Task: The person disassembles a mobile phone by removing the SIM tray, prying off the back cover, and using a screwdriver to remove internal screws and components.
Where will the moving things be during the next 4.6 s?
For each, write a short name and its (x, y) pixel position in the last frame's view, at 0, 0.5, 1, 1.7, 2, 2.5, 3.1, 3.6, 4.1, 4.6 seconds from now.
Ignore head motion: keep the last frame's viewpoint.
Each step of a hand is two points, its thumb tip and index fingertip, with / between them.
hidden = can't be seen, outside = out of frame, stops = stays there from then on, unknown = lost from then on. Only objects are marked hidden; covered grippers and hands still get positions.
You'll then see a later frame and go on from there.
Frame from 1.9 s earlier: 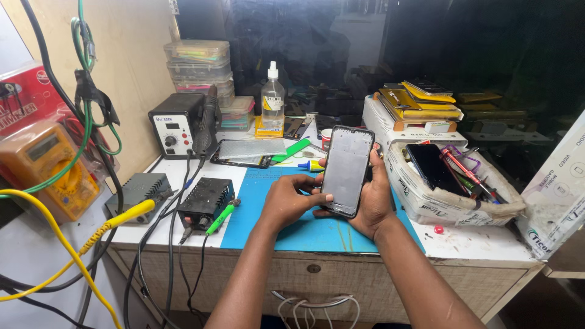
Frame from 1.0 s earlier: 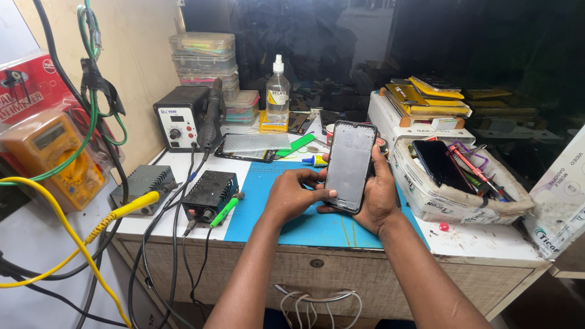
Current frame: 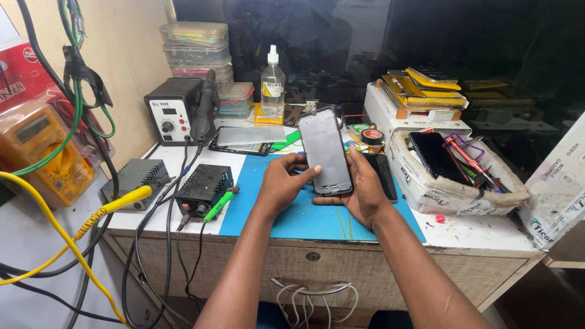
phone with grey face and black frame: (324, 152) (319, 155) (304, 149) (309, 145) (306, 161) (316, 171) (325, 174) stops
left hand: (319, 169)/(313, 162) (310, 168)/(306, 164) (295, 160)/(291, 156) (290, 152)/(286, 143) (291, 156)/(298, 148) (313, 167)/(306, 160) (318, 175)/(315, 173) (320, 167)/(313, 164) stops
right hand: (354, 145)/(321, 153) (355, 143)/(321, 153) (345, 162)/(349, 148) (430, 169)/(433, 162) (429, 169)/(430, 164) (381, 135)/(381, 132) (362, 143)/(363, 142) (350, 149)/(350, 146) (348, 151)/(348, 150) (345, 154)/(342, 149)

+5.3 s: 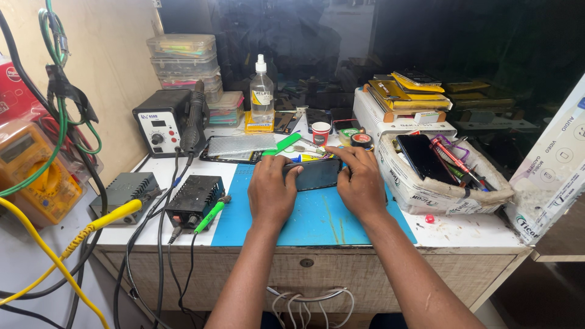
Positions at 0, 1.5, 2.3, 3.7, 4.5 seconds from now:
phone with grey face and black frame: (309, 175) (314, 175) (310, 174) (308, 170) (339, 131)
left hand: (299, 168)/(289, 165) (304, 170)/(298, 164) (301, 168)/(294, 163) (297, 184)/(274, 153) (288, 152)/(278, 153)
right hand: (347, 173)/(328, 149) (358, 145)/(359, 141) (411, 167)/(414, 163) (331, 166)/(346, 135) (355, 155)/(359, 150)

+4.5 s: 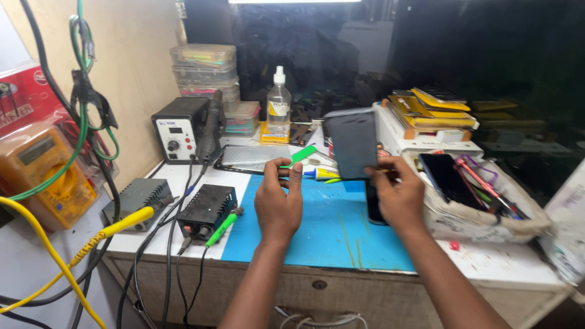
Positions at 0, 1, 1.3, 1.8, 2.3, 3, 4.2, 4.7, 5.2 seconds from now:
phone with grey face and black frame: (353, 143) (342, 128) (436, 141) (370, 171) (299, 203) (294, 168) (299, 167) (302, 169) (287, 165)
left hand: (300, 165)/(289, 165) (280, 148)/(280, 150) (243, 182)/(261, 170) (252, 214)/(233, 200) (312, 220)/(297, 211) (300, 185)/(287, 175) (305, 184)/(292, 175) (306, 187)/(295, 176) (294, 180)/(281, 174)
right hand: (370, 169)/(374, 163) (349, 157)/(352, 155) (433, 192)/(436, 185) (453, 231)/(463, 228) (324, 234)/(322, 225) (323, 201)/(318, 199) (334, 197)/(331, 196) (332, 200)/(330, 200) (344, 187)/(345, 187)

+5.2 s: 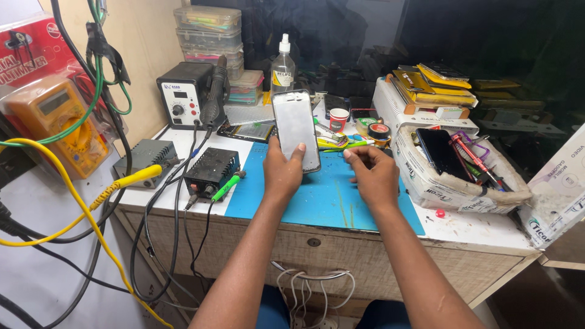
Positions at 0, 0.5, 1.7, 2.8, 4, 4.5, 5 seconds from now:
phone with grey face and black frame: (296, 132) (289, 120) (306, 134) (319, 140) (326, 149) (335, 150) (321, 144)
left hand: (302, 145)/(290, 139) (299, 133)/(279, 117) (325, 124)/(300, 116) (340, 140)/(315, 127) (344, 137)/(312, 131) (355, 143)/(324, 128) (337, 122)/(312, 124)
right hand: (347, 154)/(348, 155) (344, 154)/(348, 149) (326, 167)/(325, 159) (327, 176)/(324, 173) (345, 150)/(343, 155) (364, 138)/(361, 139) (389, 124)/(385, 123)

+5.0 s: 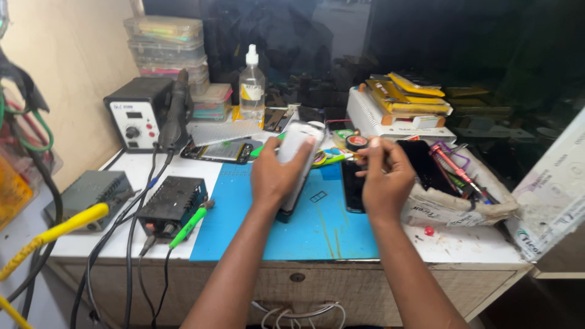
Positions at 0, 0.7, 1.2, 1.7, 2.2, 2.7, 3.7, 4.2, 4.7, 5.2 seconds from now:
phone with grey face and black frame: (296, 168) (278, 161) (287, 158) (296, 165) (295, 165) (296, 161) (294, 160) (297, 158) (302, 168) (303, 179)
copper-red precision screwdriver: (457, 170) (459, 166) (390, 132) (365, 152) (359, 155) (348, 159) (363, 149) (366, 149) (359, 158) (347, 168)
left hand: (312, 143)/(284, 145) (300, 145)/(272, 127) (315, 155)/(277, 120) (327, 158)/(292, 134) (327, 160)/(288, 134) (324, 158)/(277, 130) (322, 155)/(278, 131) (325, 158)/(281, 127) (325, 176)/(295, 139) (326, 196)/(300, 167)
right hand: (370, 143)/(365, 141) (460, 182)/(456, 172) (376, 126)/(378, 123) (351, 147)/(361, 146) (343, 150)/(355, 150) (327, 153)/(341, 152) (347, 144)/(357, 143) (352, 142)/(359, 143) (341, 156)/(349, 158) (333, 169)/(342, 171)

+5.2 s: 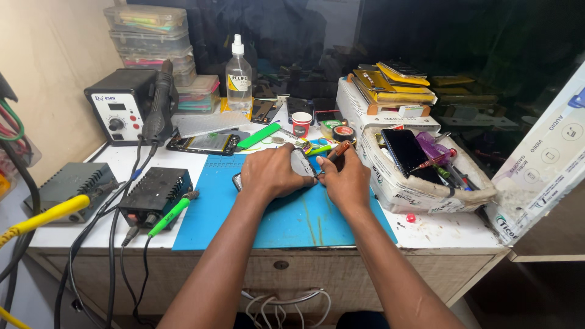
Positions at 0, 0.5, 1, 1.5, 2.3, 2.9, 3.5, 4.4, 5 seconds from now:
phone with grey face and black frame: (291, 168) (291, 170) (292, 165) (280, 152) (282, 149) (287, 156) (290, 166) (290, 166) (282, 147)
copper-red precision screwdriver: (333, 157) (330, 157) (329, 152) (352, 149) (348, 148) (338, 152) (333, 154) (324, 154) (346, 150)
left hand: (313, 185)/(288, 157) (312, 183)/(287, 156) (318, 183)/(290, 154) (307, 164)/(274, 130) (308, 162)/(274, 132) (311, 170)/(278, 134) (313, 180)/(283, 155) (314, 175)/(284, 155) (309, 157)/(275, 127)
right hand: (319, 158)/(329, 160) (316, 161)/(330, 160) (315, 156)/(327, 152) (338, 139)/(345, 143) (334, 142)/(341, 141) (324, 150)/(332, 150) (317, 159)/(329, 159) (312, 160)/(325, 155) (328, 143)/(337, 140)

